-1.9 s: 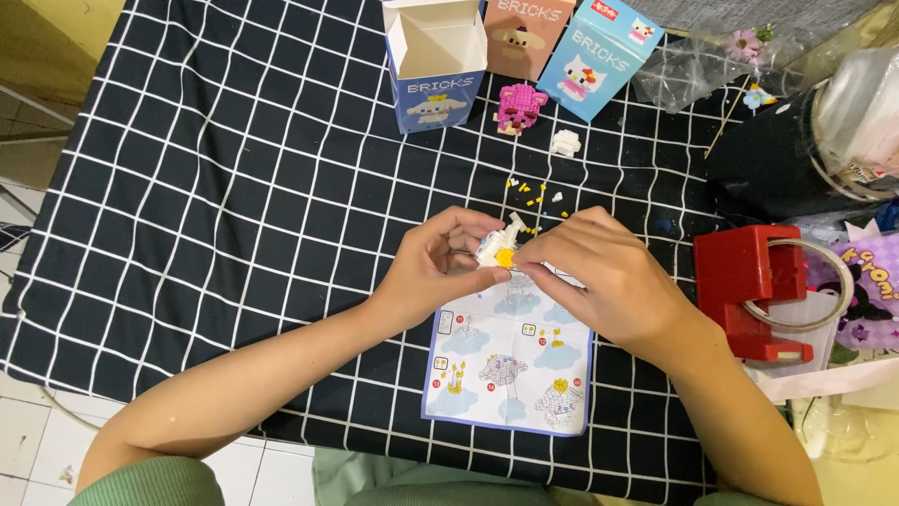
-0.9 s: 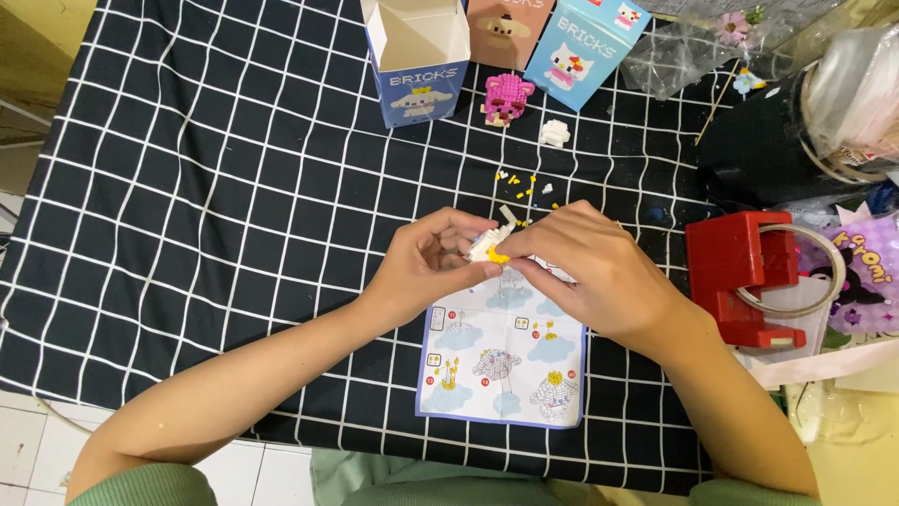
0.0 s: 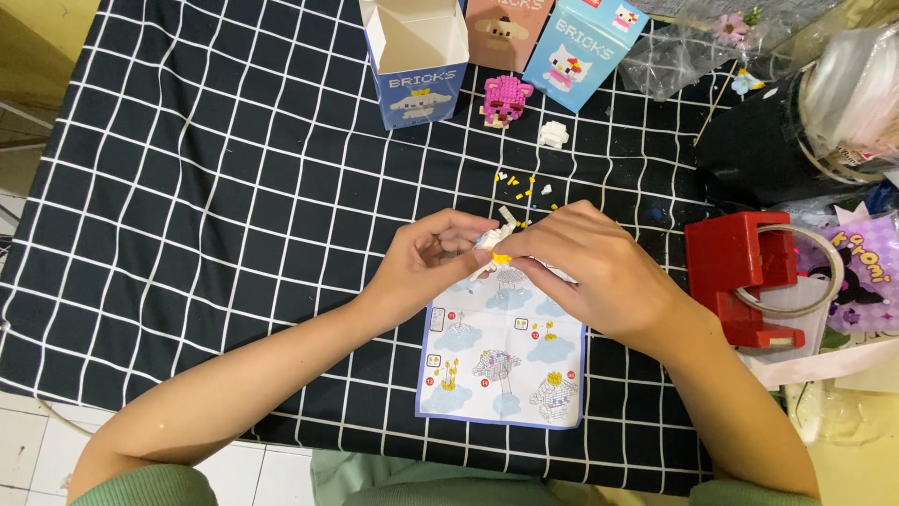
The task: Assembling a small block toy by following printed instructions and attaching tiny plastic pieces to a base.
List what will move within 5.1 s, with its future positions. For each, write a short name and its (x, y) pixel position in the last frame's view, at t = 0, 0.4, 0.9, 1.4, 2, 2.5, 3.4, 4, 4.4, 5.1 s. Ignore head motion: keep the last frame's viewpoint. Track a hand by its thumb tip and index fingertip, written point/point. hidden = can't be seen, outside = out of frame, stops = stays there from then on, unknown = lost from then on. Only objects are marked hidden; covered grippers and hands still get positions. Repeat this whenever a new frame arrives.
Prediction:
white block figure: (490, 243) (490, 242) (492, 246) (492, 249) (497, 251) (503, 262) (488, 255) (478, 248) (473, 252) (464, 255)
yellow block crown piece: (501, 259) (502, 258) (505, 261) (506, 264) (516, 279) (534, 261) (506, 263) (495, 257) (485, 261) (475, 268)
left hand: (489, 256)/(500, 231) (488, 257)/(501, 230) (490, 264)/(503, 233) (494, 269)/(504, 237) (494, 265)/(509, 238) (495, 263)/(512, 238) (496, 275)/(505, 230) (495, 270)/(497, 222) (489, 276)/(488, 225) (481, 271)/(485, 223)
right hand: (514, 267)/(500, 256) (514, 266)/(501, 254) (521, 269)/(508, 257) (517, 269)/(508, 257) (526, 278)/(499, 263) (543, 258)/(529, 235) (519, 262)/(498, 256) (503, 259)/(485, 258) (496, 264)/(477, 262) (494, 273)/(482, 259)

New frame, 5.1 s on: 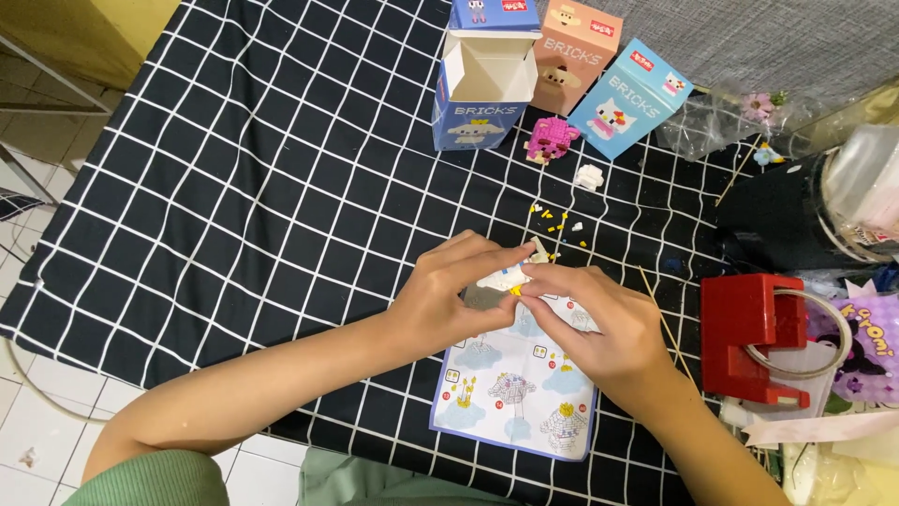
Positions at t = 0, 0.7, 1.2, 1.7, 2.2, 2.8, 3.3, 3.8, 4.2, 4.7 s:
white block figure: (506, 277) (518, 265) (511, 262) (508, 266) (497, 243) (509, 248) (523, 280) (531, 313) (530, 320) (540, 324)
yellow block crown piece: (515, 291) (515, 282) (524, 274) (521, 276) (505, 252) (507, 259) (525, 292) (538, 320) (532, 329) (532, 330)
left hand: (518, 295)/(530, 249) (519, 284)/(536, 242) (516, 284)/(525, 237) (518, 286)/(525, 244) (504, 270)/(507, 222) (519, 270)/(525, 216) (532, 308)/(542, 256) (539, 327)/(556, 296) (533, 341)/(540, 323) (529, 327)/(534, 325)
right hand: (532, 297)/(525, 283) (528, 287)/(525, 277) (532, 278)/(533, 267) (528, 280)/(527, 275) (594, 245)/(603, 225) (560, 238)/(555, 233) (601, 264)/(584, 254) (595, 285)/(582, 273) (573, 312)/(559, 297) (568, 318)/(552, 307)

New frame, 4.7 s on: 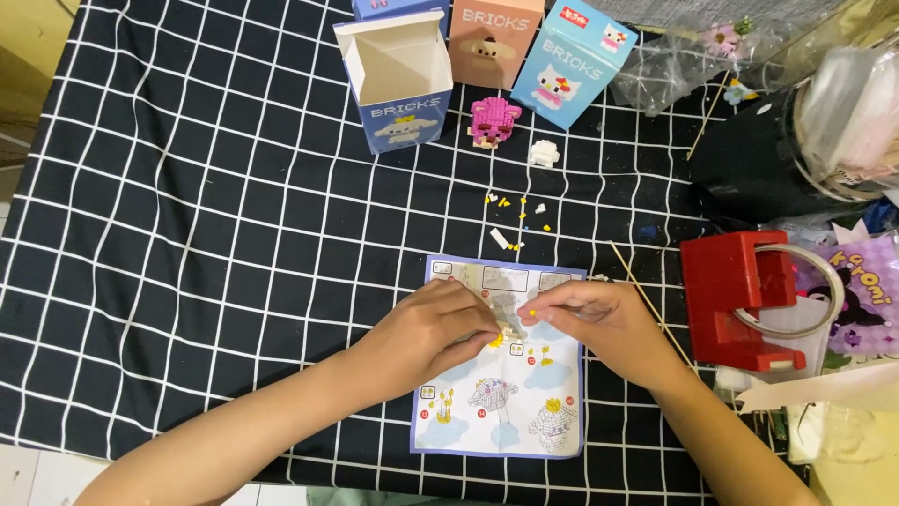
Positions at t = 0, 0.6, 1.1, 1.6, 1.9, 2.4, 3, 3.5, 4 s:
white block figure: (503, 332) (484, 334) (484, 339) (484, 340) (483, 341) (482, 340) (482, 339) (493, 342) (483, 340)
left hand: (492, 337)/(498, 333) (494, 356)/(502, 335) (497, 360)/(499, 340) (499, 361)/(497, 342) (496, 360)/(495, 345) (492, 357)/(494, 342) (491, 357)/(493, 341) (491, 350)/(495, 344) (493, 361)/(497, 334)
right hand: (537, 315)/(520, 304) (522, 334)/(508, 326) (509, 341)/(498, 338) (513, 344)/(496, 336) (512, 339)/(492, 326) (510, 337)/(499, 332) (507, 342)/(496, 340) (510, 341)/(499, 337) (510, 336)/(503, 333)

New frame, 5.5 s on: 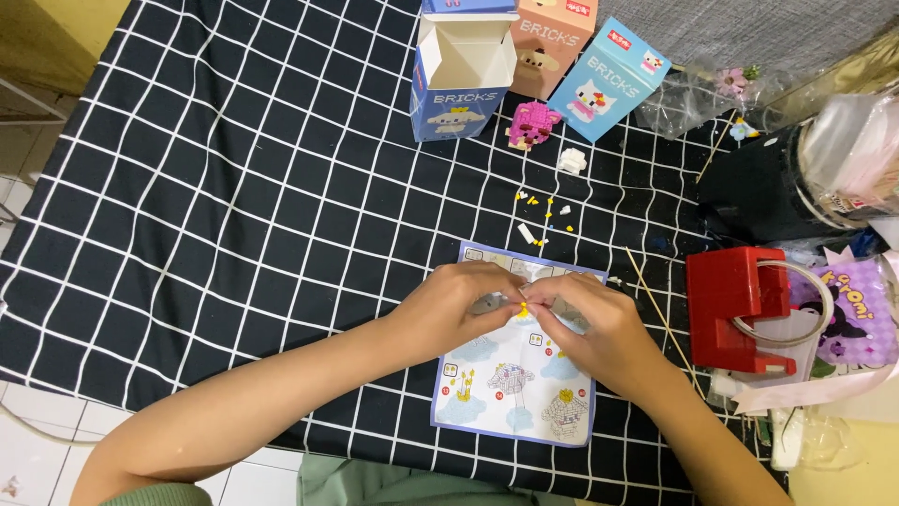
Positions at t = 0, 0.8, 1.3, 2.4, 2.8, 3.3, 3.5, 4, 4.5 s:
left hand: (519, 310)/(526, 303) (520, 323)/(518, 300) (521, 320)/(522, 294) (520, 317)/(522, 298) (519, 318)/(520, 301) (517, 316)/(518, 301) (516, 319)/(516, 302) (512, 317)/(508, 303) (511, 319)/(508, 305)
right hand: (535, 305)/(524, 299) (524, 308)/(521, 295) (546, 292)/(540, 284) (551, 307)/(544, 296) (535, 307)/(531, 302) (535, 319)/(524, 313) (535, 321)/(517, 308) (530, 310)/(513, 306) (535, 308)/(523, 309)

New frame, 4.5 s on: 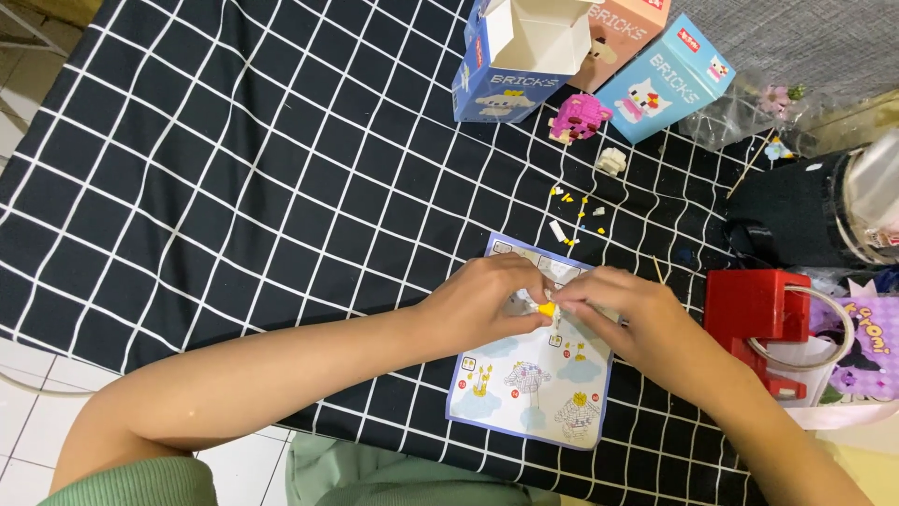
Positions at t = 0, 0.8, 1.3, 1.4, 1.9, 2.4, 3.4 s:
left hand: (543, 318)/(540, 304) (542, 318)/(540, 306) (548, 327)/(537, 309) (547, 328)/(544, 304) (550, 317)/(565, 301) (548, 318)/(559, 305) (552, 311)/(553, 308)
right hand: (567, 310)/(555, 310) (561, 309)/(556, 308) (611, 305)/(599, 282) (601, 310)/(592, 287) (587, 308)/(574, 301) (567, 321)/(566, 310) (556, 323)/(554, 312)

